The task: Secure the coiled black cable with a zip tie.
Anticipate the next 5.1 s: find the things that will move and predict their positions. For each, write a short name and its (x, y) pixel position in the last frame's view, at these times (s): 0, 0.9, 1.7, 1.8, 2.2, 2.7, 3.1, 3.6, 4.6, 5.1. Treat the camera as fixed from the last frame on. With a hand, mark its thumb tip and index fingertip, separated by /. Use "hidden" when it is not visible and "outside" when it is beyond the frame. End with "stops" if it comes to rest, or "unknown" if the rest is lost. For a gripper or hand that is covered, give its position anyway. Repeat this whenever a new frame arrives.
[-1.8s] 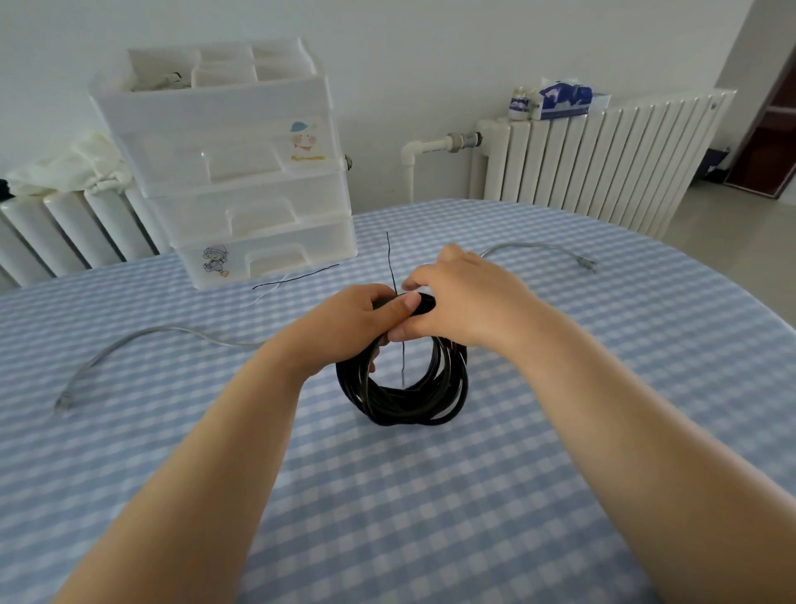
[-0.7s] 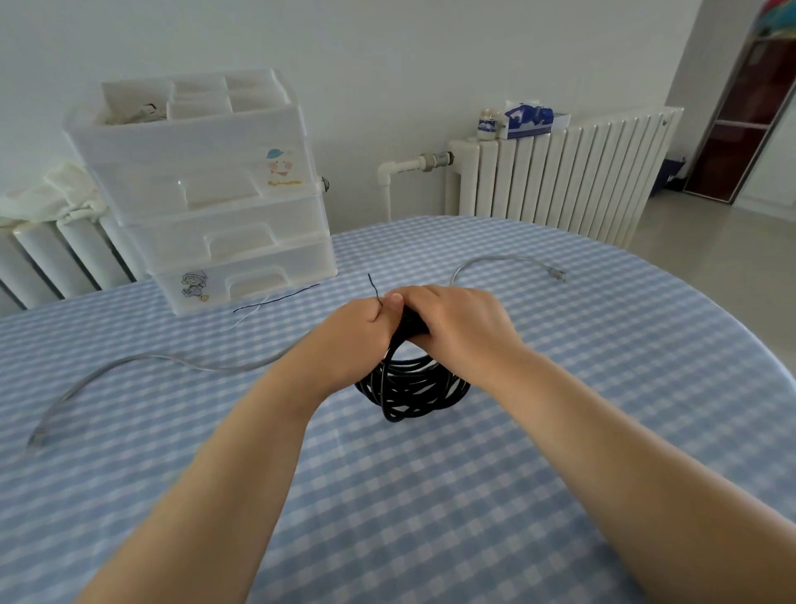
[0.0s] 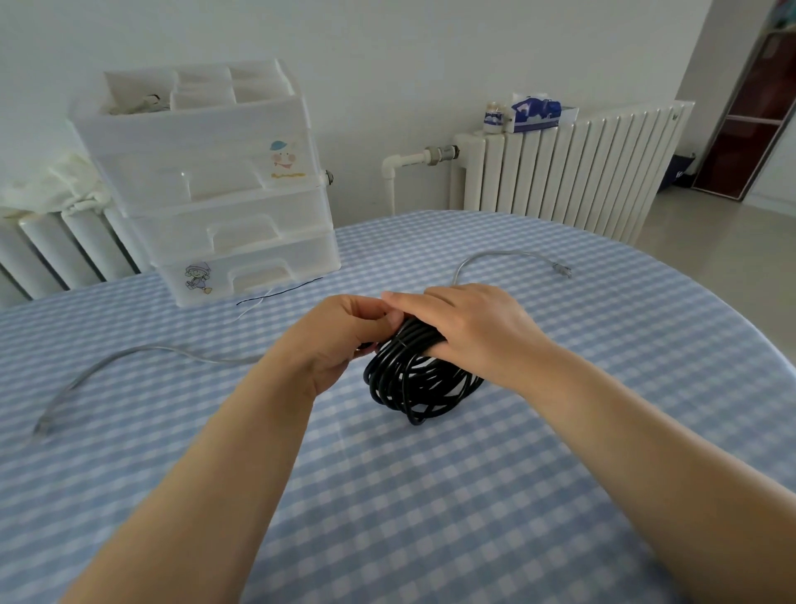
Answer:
coiled black cable: (420, 370) (432, 389) (457, 399) (458, 387) (497, 304) (490, 280) (466, 296) (431, 319) (431, 294) (433, 289)
black twist tie: (403, 340) (422, 328) (453, 318) (466, 303) hidden hidden hidden hidden hidden hidden
left hand: (407, 320)/(421, 324) (423, 318)/(426, 322) (437, 320)/(426, 300) (439, 325)/(421, 294) (410, 282)/(391, 283) (426, 292)/(425, 300) (429, 281)/(414, 292) (406, 279)/(382, 290) (425, 274)/(364, 243) (412, 282)/(421, 292)
right hand: (418, 342)/(388, 290) (421, 346)/(399, 288) (428, 359)/(418, 251) (431, 346)/(423, 254) (442, 312)/(417, 319) (438, 299)/(433, 341) (431, 353)/(462, 354) (446, 291)/(425, 312) (466, 266)/(436, 274) (489, 246)/(437, 268)

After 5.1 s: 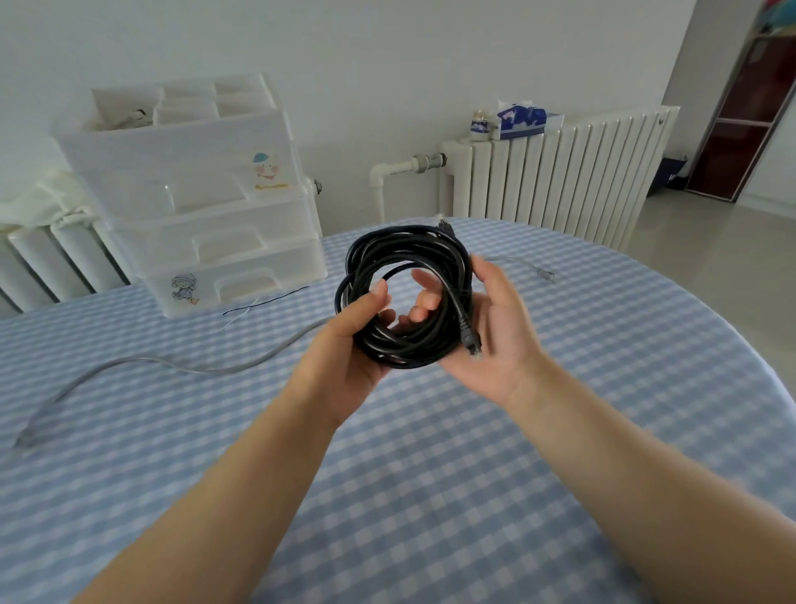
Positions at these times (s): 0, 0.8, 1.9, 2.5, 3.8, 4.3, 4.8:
coiled black cable: (405, 296) (404, 366) (302, 352) (302, 349) (341, 369) (349, 382) (371, 363)
black twist tie: hidden (428, 424) (327, 389) (326, 387) hidden (366, 438) (385, 423)
black twist tie: (266, 301) (266, 301) (266, 301) hidden (337, 295) (363, 315) (409, 306)
left hand: (384, 290)/(396, 299) (396, 365)/(390, 346) (289, 346)/(278, 351) (283, 347)/(272, 350) (346, 315)/(348, 332) (361, 330)/(368, 330) (382, 329)/(368, 316)
right hand: (459, 254)/(410, 276) (404, 353)/(393, 281) (299, 295)/(292, 283) (309, 303)/(308, 305) (336, 334)/(336, 353) (335, 358)/(359, 310) (371, 328)/(380, 316)

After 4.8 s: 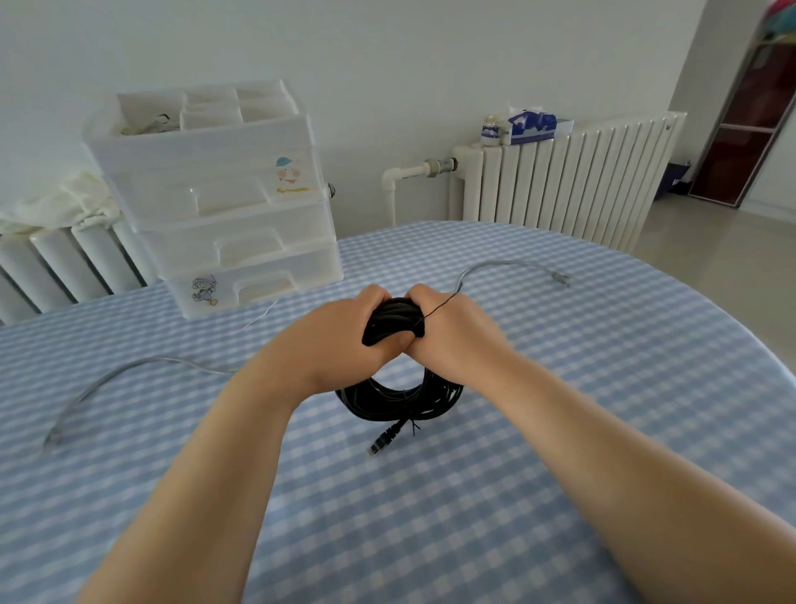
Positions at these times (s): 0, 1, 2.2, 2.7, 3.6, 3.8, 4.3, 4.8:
coiled black cable: (398, 364) (394, 359) (396, 367) (406, 369) (410, 395) (409, 402) (440, 346) (431, 356)
black twist tie: (413, 423) (428, 403) hidden (453, 385) (417, 457) (398, 481) (408, 381) (397, 397)
black twist tie: (438, 308) (379, 290) (399, 348) (410, 345) (432, 327) (454, 334) hidden hidden
left hand: (411, 331)/(395, 318) (388, 287)/(372, 332) (401, 324)/(408, 325) (410, 322)/(407, 337) (421, 345)/(420, 347) (422, 361)/(430, 342) (465, 342)/(458, 328) (450, 336)/(454, 338)
right hand: (397, 330)/(406, 318) (387, 323)/(404, 305) (395, 394)/(409, 334) (408, 396)/(426, 337) (418, 406)/(435, 367) (417, 403)/(423, 376) (480, 307)/(412, 324) (474, 317)/(449, 371)

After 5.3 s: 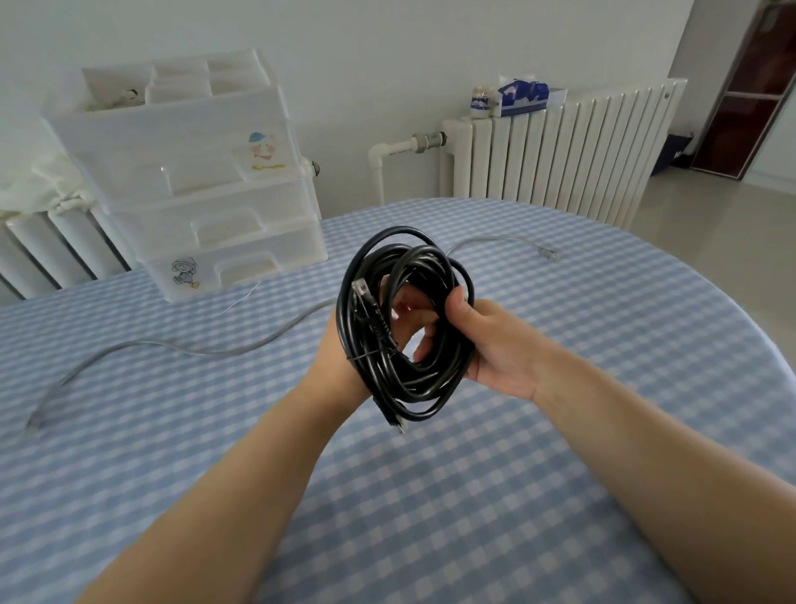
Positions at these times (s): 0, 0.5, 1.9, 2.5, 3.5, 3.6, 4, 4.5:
coiled black cable: (404, 324) (423, 338) (476, 338) (501, 295) (502, 302) (501, 303) (496, 308) (447, 332)
black twist tie: (367, 355) (441, 406) hidden hidden (550, 308) (550, 303) (542, 322) hidden
left hand: (434, 308)/(439, 312) (431, 312)/(430, 306) (436, 312)/(436, 323) (430, 308)/(422, 322) (442, 303)/(421, 309) (438, 302)/(417, 313) (437, 307)/(430, 332) (422, 283)/(416, 313)
right hand: (446, 288)/(403, 328) (415, 303)/(422, 306) (428, 304)/(426, 311) (425, 300)/(436, 339) (435, 283)/(435, 319) (432, 281)/(438, 317) (436, 281)/(431, 321) (443, 301)/(436, 259)

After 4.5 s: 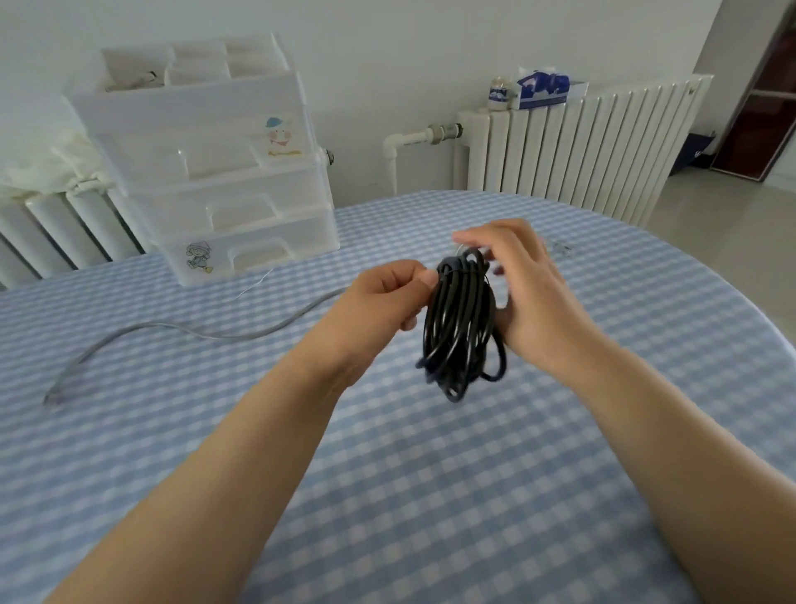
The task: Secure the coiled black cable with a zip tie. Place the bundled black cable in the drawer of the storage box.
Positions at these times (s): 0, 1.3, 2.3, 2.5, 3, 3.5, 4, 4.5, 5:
coiled black cable: (461, 324) (450, 282) (479, 234) (478, 241) (422, 253) (383, 243) (308, 203) (267, 186) (261, 222)
black twist tie: hidden (476, 314) (541, 207) hidden hidden hidden hidden hidden hidden
black twist tie: (455, 273) hidden (412, 265) hidden hidden hidden hidden hidden hidden
translucent plastic drawer with cartoon sticker: (255, 248) (255, 248) (255, 248) (255, 248) (255, 248) (255, 248) (255, 248) (253, 273) (254, 292)
left hand: (438, 273)/(431, 304) (397, 278)/(382, 296) (411, 259)/(406, 280) (419, 267)/(439, 291) (380, 275)/(406, 279) (286, 232)/(300, 240) (238, 236)/(252, 253) (242, 286)/(250, 271) (234, 295)/(258, 291)
right hand: (459, 292)/(452, 250) (399, 348)/(395, 277) (449, 299)/(441, 256) (462, 285)/(449, 255) (413, 297)/(410, 272) (383, 269)/(383, 265) (325, 221)/(322, 217) (286, 182)/(288, 183) (276, 206)/(279, 216)

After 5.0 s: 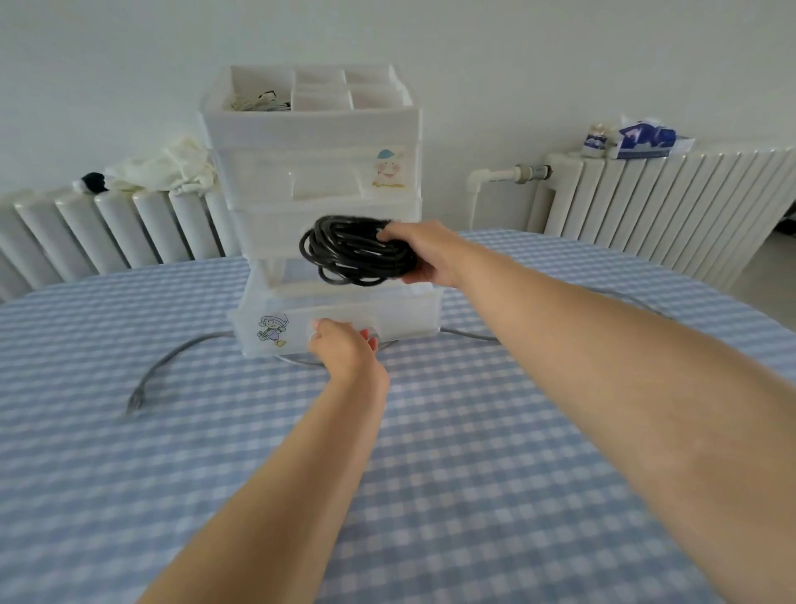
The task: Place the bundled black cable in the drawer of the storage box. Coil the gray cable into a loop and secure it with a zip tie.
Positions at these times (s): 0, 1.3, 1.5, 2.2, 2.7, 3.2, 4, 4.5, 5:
translucent plastic drawer with cartoon sticker: (338, 320) (339, 289) (339, 277) stops
gray cable: (448, 331) (448, 331) (448, 331) (448, 334) (554, 386) (532, 457) (523, 528) outside outside
left hand: (321, 322)/(341, 320) (311, 262)/(336, 285) (308, 253)/(339, 280) (438, 314)/(431, 314) (529, 363)/(514, 379) (512, 360)/(521, 296) (453, 256)/(507, 268) (469, 270)/(499, 293) (500, 286)/(494, 304)
right hand: (379, 239)/(380, 249) (409, 300)/(397, 279) (414, 308)/(402, 286) (474, 329)/(472, 309) (571, 331)/(572, 331) (548, 351)/(538, 345) (583, 317)/(561, 325) (476, 400)/(471, 379) (486, 432)/(471, 409)

